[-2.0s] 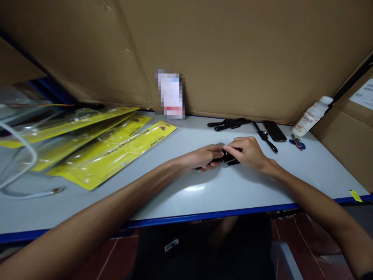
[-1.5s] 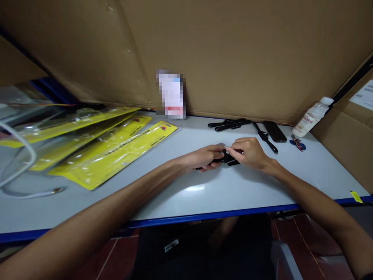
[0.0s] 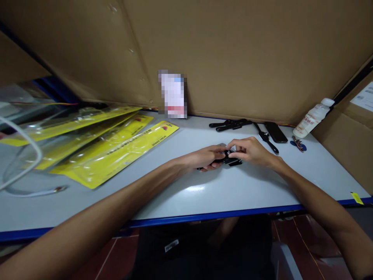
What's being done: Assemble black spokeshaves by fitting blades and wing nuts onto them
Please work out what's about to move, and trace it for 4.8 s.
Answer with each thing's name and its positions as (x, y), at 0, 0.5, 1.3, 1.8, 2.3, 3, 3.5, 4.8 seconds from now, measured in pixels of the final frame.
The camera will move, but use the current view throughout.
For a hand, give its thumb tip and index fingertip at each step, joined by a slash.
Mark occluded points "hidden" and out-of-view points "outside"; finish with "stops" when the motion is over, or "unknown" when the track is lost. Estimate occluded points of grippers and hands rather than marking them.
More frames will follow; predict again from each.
black spokeshave: (227, 156) (228, 147) (213, 134) (230, 135) (242, 133) stops
black spokeshave: (234, 125) (234, 125) (234, 125) (234, 125) (234, 125) (234, 125) (238, 120) (234, 136)
slotted steel blade: hidden (229, 153) (229, 153) (229, 153) (229, 153) (229, 153) (230, 152) (232, 136)
left hand: (228, 157)/(229, 159) (224, 149)/(224, 150) (202, 134)/(200, 129) (221, 139)/(222, 132) unknown
right hand: (230, 155)/(227, 152) (244, 131)/(242, 133) (262, 127)/(257, 128) (261, 130)/(256, 131) (262, 131)/(257, 132) (238, 150)/(240, 150) (227, 155)/(231, 151) (235, 142)/(235, 143)

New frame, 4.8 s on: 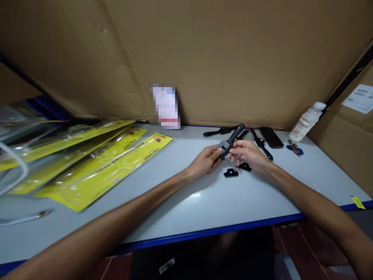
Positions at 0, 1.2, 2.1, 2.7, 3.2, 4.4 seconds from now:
black spokeshave: (225, 147) (217, 144) (225, 154) (225, 155) (216, 145) (223, 149)
slotted steel blade: (225, 145) (218, 143) (224, 152) (224, 151) hidden hidden
small black cap plate: (245, 166) (243, 166) (228, 152) (226, 153) (216, 144) (222, 147)
small silver wing nut: (228, 159) (228, 159) hidden hidden (230, 158) (245, 158)
left hand: (225, 148)/(225, 157) (217, 145)/(217, 152) (224, 152)/(221, 161) (227, 154)/(220, 163) (216, 146)/(214, 152) (222, 150)/(219, 155)
right hand: (229, 151)/(230, 152) (247, 169)/(250, 163) (230, 151)/(230, 152) (229, 150)/(228, 152) (232, 155)/(231, 154) (247, 158)/(249, 157)

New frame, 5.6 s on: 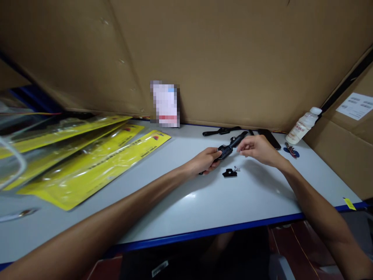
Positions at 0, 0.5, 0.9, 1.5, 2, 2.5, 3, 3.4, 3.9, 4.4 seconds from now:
black spokeshave: (226, 152) (226, 157) (225, 158) (225, 162) stops
small silver wing nut: (238, 151) (227, 152) (226, 153) (225, 154) stops
left hand: (222, 153)/(218, 159) (225, 157)/(220, 164) (225, 161)/(218, 165) (224, 165)/(225, 164) stops
right hand: (242, 154)/(239, 155) (228, 151)/(226, 152) (228, 154)/(222, 161) (228, 155)/(223, 157) (226, 154)/(225, 156) (228, 150)/(234, 159) (228, 152)/(232, 162) stops

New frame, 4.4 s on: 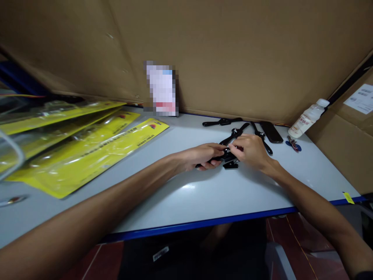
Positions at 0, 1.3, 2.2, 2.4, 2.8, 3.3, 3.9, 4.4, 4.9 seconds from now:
black spokeshave: (228, 154) (230, 154) (228, 154) (229, 154) (228, 153) (229, 154) (228, 155) (231, 156) (260, 131)
left hand: (224, 155)/(228, 156) (226, 157)/(227, 157) (226, 156)/(225, 158) (226, 155)/(225, 158) (225, 154)/(224, 157) (225, 154)/(223, 158) (228, 157)/(223, 159) (230, 154)/(227, 159) (210, 119)/(218, 128)
right hand: (230, 146)/(233, 156) (231, 143)/(232, 151) (239, 154)/(229, 153) (239, 154)/(231, 152) (230, 165)/(231, 155) (231, 163)/(231, 154) (227, 152)/(229, 152) (230, 142)/(239, 155) (266, 126)/(268, 133)

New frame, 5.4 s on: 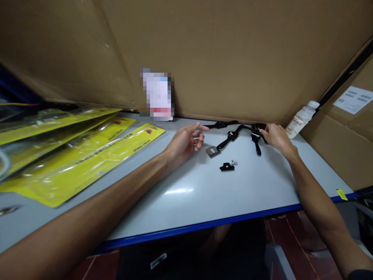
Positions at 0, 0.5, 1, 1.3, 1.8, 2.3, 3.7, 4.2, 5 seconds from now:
black spokeshave: (256, 131) (245, 137) stops
black spokeshave: (220, 124) (220, 124) (218, 125) (201, 124) (190, 136) (194, 135) (215, 152) (207, 148) (208, 149)
slotted steel blade: (213, 152) (213, 152) (213, 152) (213, 152) (213, 150) (215, 146) (214, 151) (205, 147) (207, 147)
left hand: (201, 124)/(208, 130) (202, 132)/(203, 125) (218, 126)/(218, 123) (202, 125)/(200, 123) (191, 138)/(195, 137) (194, 134)/(195, 139) (215, 149)/(213, 165) (210, 149)/(204, 163) (210, 150)/(203, 162)
right hand: (261, 131)/(264, 133) (251, 146)/(250, 146) (240, 138)/(241, 142) (225, 151)/(223, 152) (217, 158)/(209, 150) (214, 149)/(221, 146) (217, 156)/(226, 161) (231, 143)/(239, 156) (228, 171)/(228, 169)

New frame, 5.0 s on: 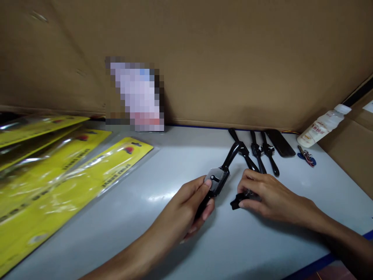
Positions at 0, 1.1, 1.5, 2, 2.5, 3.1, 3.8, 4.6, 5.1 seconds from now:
black spokeshave: (217, 181) (228, 207) (230, 200) (228, 197) (226, 193) (229, 199) (227, 200) stops
small black cap plate: (240, 201) (228, 204) (229, 195) (226, 193) (224, 188) (227, 193) (224, 194) hidden hidden
small silver wing nut: (248, 191) (248, 191) (248, 191) (248, 191) (247, 193) (236, 189) (226, 190) hidden hidden
left hand: (218, 180)/(210, 200) (231, 196)/(217, 221) (231, 201)/(215, 217) (228, 198)/(217, 211) (228, 196)/(216, 206) (229, 197)/(217, 213) (230, 199)/(225, 206) (228, 199)/(223, 210) (226, 201)/(226, 206)
right hand: (241, 202)/(241, 199) (231, 197)/(227, 202) (253, 175)/(245, 181) (265, 181)/(258, 189) (252, 194)/(254, 195) (241, 190)/(240, 195) (237, 196)/(233, 199) (231, 196)/(231, 200) (229, 193)/(225, 199)

